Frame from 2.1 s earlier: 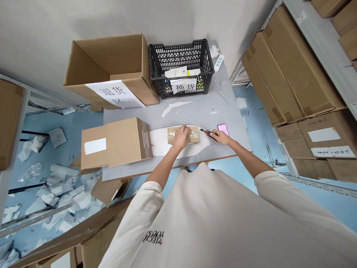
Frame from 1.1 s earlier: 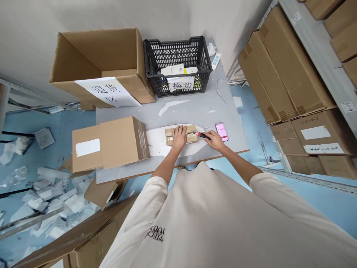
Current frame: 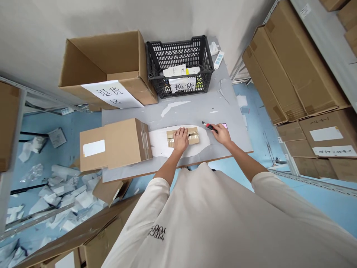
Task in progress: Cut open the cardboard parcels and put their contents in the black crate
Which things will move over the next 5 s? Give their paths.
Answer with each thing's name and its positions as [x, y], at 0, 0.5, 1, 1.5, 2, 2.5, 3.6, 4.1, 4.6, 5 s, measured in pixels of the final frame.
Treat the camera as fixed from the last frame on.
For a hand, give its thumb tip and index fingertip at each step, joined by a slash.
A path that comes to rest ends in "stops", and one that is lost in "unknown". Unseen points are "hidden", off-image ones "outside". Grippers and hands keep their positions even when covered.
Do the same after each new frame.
small cardboard parcel: [183, 136] [183, 137] [194, 141] [194, 133] [195, 141] [194, 135] stops
red and black utility knife: [210, 127] [204, 132] [210, 127] [212, 131] [213, 129] [208, 123] [192, 134] [199, 132] [216, 131] [220, 130]
left hand: [187, 135]/[188, 128] [180, 147]/[171, 135] [185, 140]/[180, 134] [186, 144]/[180, 137] [182, 142]/[179, 140] [183, 146]/[184, 138] [184, 150]/[186, 139] [183, 151]/[185, 139] [183, 152]/[185, 140] [189, 145]/[188, 136]
right hand: [211, 131]/[209, 125] [203, 135]/[203, 133] [208, 130]/[209, 129] [210, 133]/[211, 134] [211, 132]/[212, 132] [209, 125]/[207, 124] [192, 135]/[191, 135] [200, 133]/[201, 135] [216, 132]/[217, 134] [224, 131]/[229, 135]

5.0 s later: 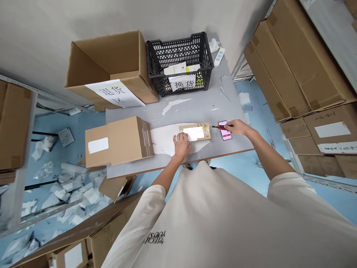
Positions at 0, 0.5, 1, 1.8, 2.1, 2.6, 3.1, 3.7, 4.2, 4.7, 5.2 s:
red and black utility knife: [220, 127] [221, 128] [215, 127] [226, 133] [219, 132] [217, 133] [216, 132] [217, 130] [216, 129] [224, 120] [219, 131]
left hand: [190, 143]/[189, 134] [199, 138]/[199, 131] [198, 139]/[200, 131] [201, 135]/[199, 126] [196, 131]/[199, 125] [197, 130]/[199, 123] [196, 131]/[198, 123] [196, 131]/[197, 123] [196, 130]/[198, 123] [196, 131]/[198, 124] [195, 128]/[197, 124]
right hand: [225, 127]/[229, 132] [221, 131]/[221, 131] [217, 128]/[215, 127] [221, 132]/[223, 133] [221, 133]/[217, 132] [219, 136]/[215, 131] [218, 134]/[215, 130] [220, 132]/[216, 128] [218, 131]/[214, 128] [227, 123]/[224, 118] [221, 133]/[218, 129]

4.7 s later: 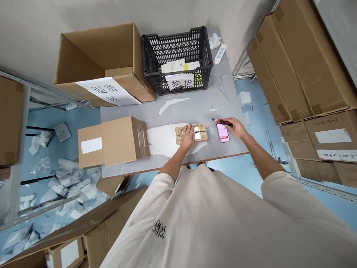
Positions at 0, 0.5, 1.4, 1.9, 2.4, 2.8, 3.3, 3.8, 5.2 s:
small cardboard parcel: [191, 134] [191, 134] [193, 136] [187, 134] [184, 133] [181, 134] stops
red and black utility knife: [223, 122] [217, 133] [200, 124] [202, 135] [209, 129] [202, 137] [206, 130] [204, 131] [212, 137]
left hand: [193, 133]/[195, 125] [192, 129]/[195, 125] [188, 144]/[189, 140] [187, 134]/[184, 128] [189, 143]/[193, 128] [191, 141]/[191, 132] [190, 141]/[192, 133] [190, 141]/[192, 133] [189, 135]/[190, 126]
right hand: [225, 125]/[222, 120] [219, 136]/[216, 131] [201, 128]/[200, 125] [199, 136]/[201, 134] [205, 128]/[209, 128] [199, 134]/[200, 136] [206, 133]/[206, 133] [204, 133]/[204, 134] [208, 135]/[209, 136]

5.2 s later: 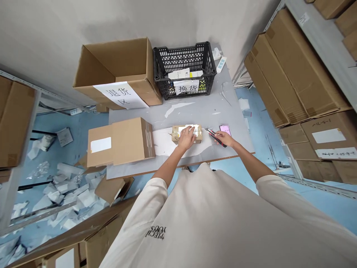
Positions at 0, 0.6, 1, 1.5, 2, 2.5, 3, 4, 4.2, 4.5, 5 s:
small cardboard parcel: [187, 134] [187, 134] [187, 134] [187, 134] [187, 134] [187, 134] [187, 134] [195, 140] stops
red and black utility knife: [216, 137] [210, 137] [208, 136] [209, 135] [211, 134] [222, 122] [208, 133] [213, 136] [213, 135] [216, 131] [215, 130]
left hand: [194, 135]/[194, 127] [192, 135]/[192, 126] [192, 133]/[192, 126] [192, 133]/[191, 126] [192, 133]/[191, 125] [191, 133]/[191, 126] [182, 145]/[175, 133] [188, 146]/[178, 140] [187, 147]/[180, 140] [186, 148]/[180, 143] [187, 149]/[181, 144]
right hand: [212, 135]/[213, 136] [212, 139]/[208, 135] [210, 138]/[207, 134] [210, 138]/[207, 133] [211, 137]/[208, 132] [221, 127]/[220, 122] [206, 136]/[207, 133] [211, 137]/[213, 136] [212, 138]/[214, 136] [215, 136]/[217, 134] [211, 138]/[211, 137]

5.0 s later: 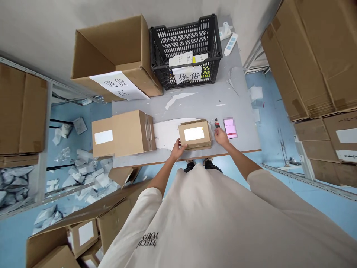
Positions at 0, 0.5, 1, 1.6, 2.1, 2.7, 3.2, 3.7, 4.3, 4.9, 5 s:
small cardboard parcel: [195, 135] [196, 137] [195, 127] stops
white foam wrap: hidden hidden [194, 127] [194, 127] [194, 127] [189, 126] [192, 128] [192, 126] [205, 104] [227, 98] [224, 99]
small pink packet: hidden hidden hidden hidden hidden hidden hidden hidden [210, 99] [230, 105] [225, 108]
left hand: [187, 144]/[181, 138] [183, 138]/[180, 137] [182, 132]/[180, 129] [186, 135]/[193, 123] [186, 134]/[180, 118] [187, 136]/[184, 115] stops
right hand: [213, 133]/[213, 131] [214, 136]/[213, 132] [208, 128]/[209, 123] [201, 123]/[202, 112] [213, 119]/[213, 108] [196, 124]/[194, 123] [194, 129]/[190, 129] [196, 126]/[196, 126] [218, 98]/[221, 95] [233, 103]/[238, 104] [229, 105]/[233, 107]

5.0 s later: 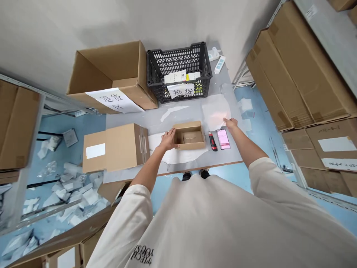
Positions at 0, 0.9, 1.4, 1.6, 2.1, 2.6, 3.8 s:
small cardboard parcel: [189, 136] [186, 135] [188, 135] [188, 134] [166, 120] [159, 123] [158, 122]
white foam wrap: [216, 112] [208, 116] stops
left hand: [181, 147]/[177, 127] [178, 145]/[166, 129] [177, 140]/[175, 131] [177, 139]/[177, 136] [155, 132]/[156, 128] [161, 141]/[162, 133] [200, 138]/[202, 133]
right hand: [221, 117]/[225, 119] [204, 134]/[203, 133] [203, 134]/[203, 132] [201, 139]/[203, 132] [181, 124]/[182, 116] [175, 124]/[174, 124] [211, 132]/[210, 129]

